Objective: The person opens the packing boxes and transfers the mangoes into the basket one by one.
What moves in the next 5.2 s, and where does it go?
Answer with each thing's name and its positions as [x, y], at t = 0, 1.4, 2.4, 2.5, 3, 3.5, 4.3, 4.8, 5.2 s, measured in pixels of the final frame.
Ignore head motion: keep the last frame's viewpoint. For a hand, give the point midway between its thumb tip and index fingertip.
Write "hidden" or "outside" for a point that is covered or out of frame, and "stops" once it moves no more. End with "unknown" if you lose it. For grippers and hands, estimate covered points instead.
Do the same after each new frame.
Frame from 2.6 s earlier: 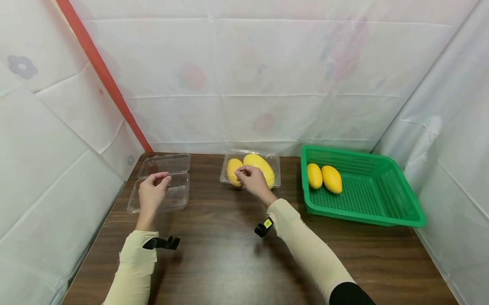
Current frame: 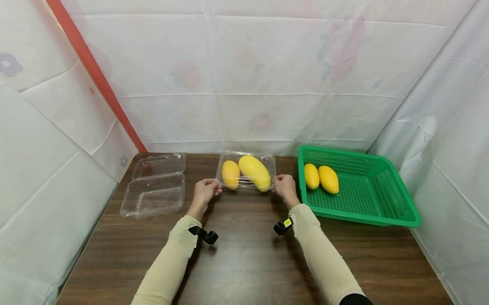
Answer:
clear plastic clamshell box: [246, 171] [243, 182] [240, 195] stops
large yellow mango: [255, 172] [253, 182] [249, 194] stops
small orange-yellow mango: [230, 175] [226, 188] [222, 198] stops
left hand: [210, 181] [207, 199] [201, 212] [201, 212] [204, 214] [209, 217] [229, 218] [244, 216] [251, 215]
right hand: [268, 179] [267, 188] [265, 203] [265, 202] [266, 205] [265, 207] [263, 214] stops

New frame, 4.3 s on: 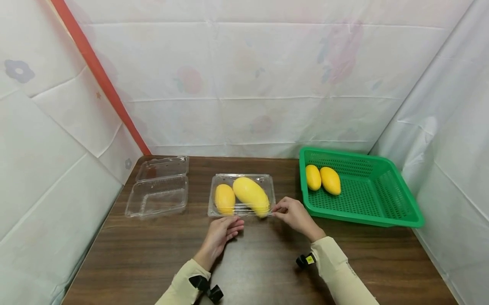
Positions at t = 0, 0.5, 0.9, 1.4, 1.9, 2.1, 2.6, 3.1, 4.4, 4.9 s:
left hand: [232, 219] [247, 217] [253, 216] [260, 217] [263, 217] [264, 218] [262, 220] stops

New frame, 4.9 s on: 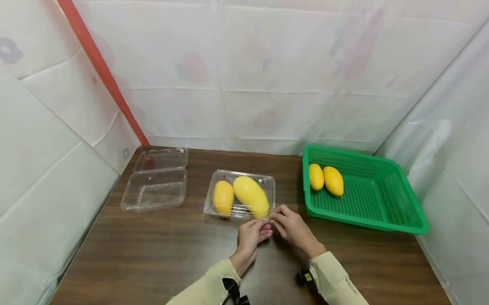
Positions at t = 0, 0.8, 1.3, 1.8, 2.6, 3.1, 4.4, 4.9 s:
left hand: [261, 221] [266, 222] [262, 224] [256, 219] [234, 212] [217, 208] [218, 210] [219, 212]
right hand: [264, 222] [265, 221] [265, 217] [265, 216] [267, 218] [269, 217] [252, 215] [235, 215]

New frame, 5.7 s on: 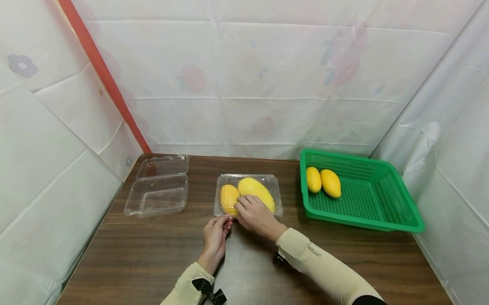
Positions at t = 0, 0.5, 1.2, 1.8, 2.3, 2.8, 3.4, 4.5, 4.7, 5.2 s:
left hand: [219, 217] [220, 217] [220, 218] [219, 219] [218, 220] [211, 214] [210, 213] [207, 221] stops
right hand: [230, 213] [229, 211] [227, 207] [228, 202] [227, 193] [234, 191] [242, 182] [262, 154] [264, 154] [261, 167]

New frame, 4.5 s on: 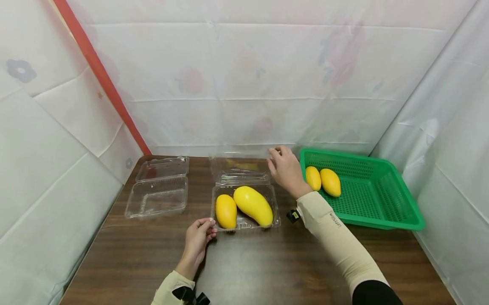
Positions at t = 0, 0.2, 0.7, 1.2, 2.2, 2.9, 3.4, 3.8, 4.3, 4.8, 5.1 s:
right hand: [260, 154] [262, 154] [259, 167] [258, 173] [257, 178] [252, 186] [247, 193] [244, 199] [243, 202] stops

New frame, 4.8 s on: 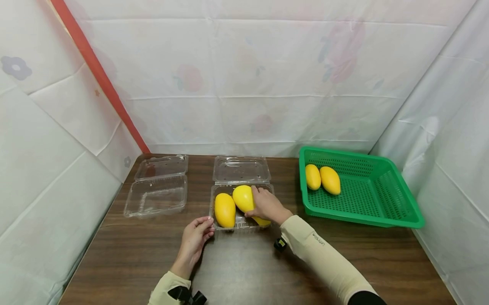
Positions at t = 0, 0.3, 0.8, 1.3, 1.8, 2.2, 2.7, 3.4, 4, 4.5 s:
large yellow mango: [252, 205] [252, 205] [251, 203] [253, 200] [255, 197] [257, 192] [259, 185] [267, 177] [275, 173] [284, 171]
right hand: [242, 201] [242, 202] [241, 199] [243, 196] [245, 193] [246, 188] [250, 181] [258, 171] [265, 167] [275, 165]

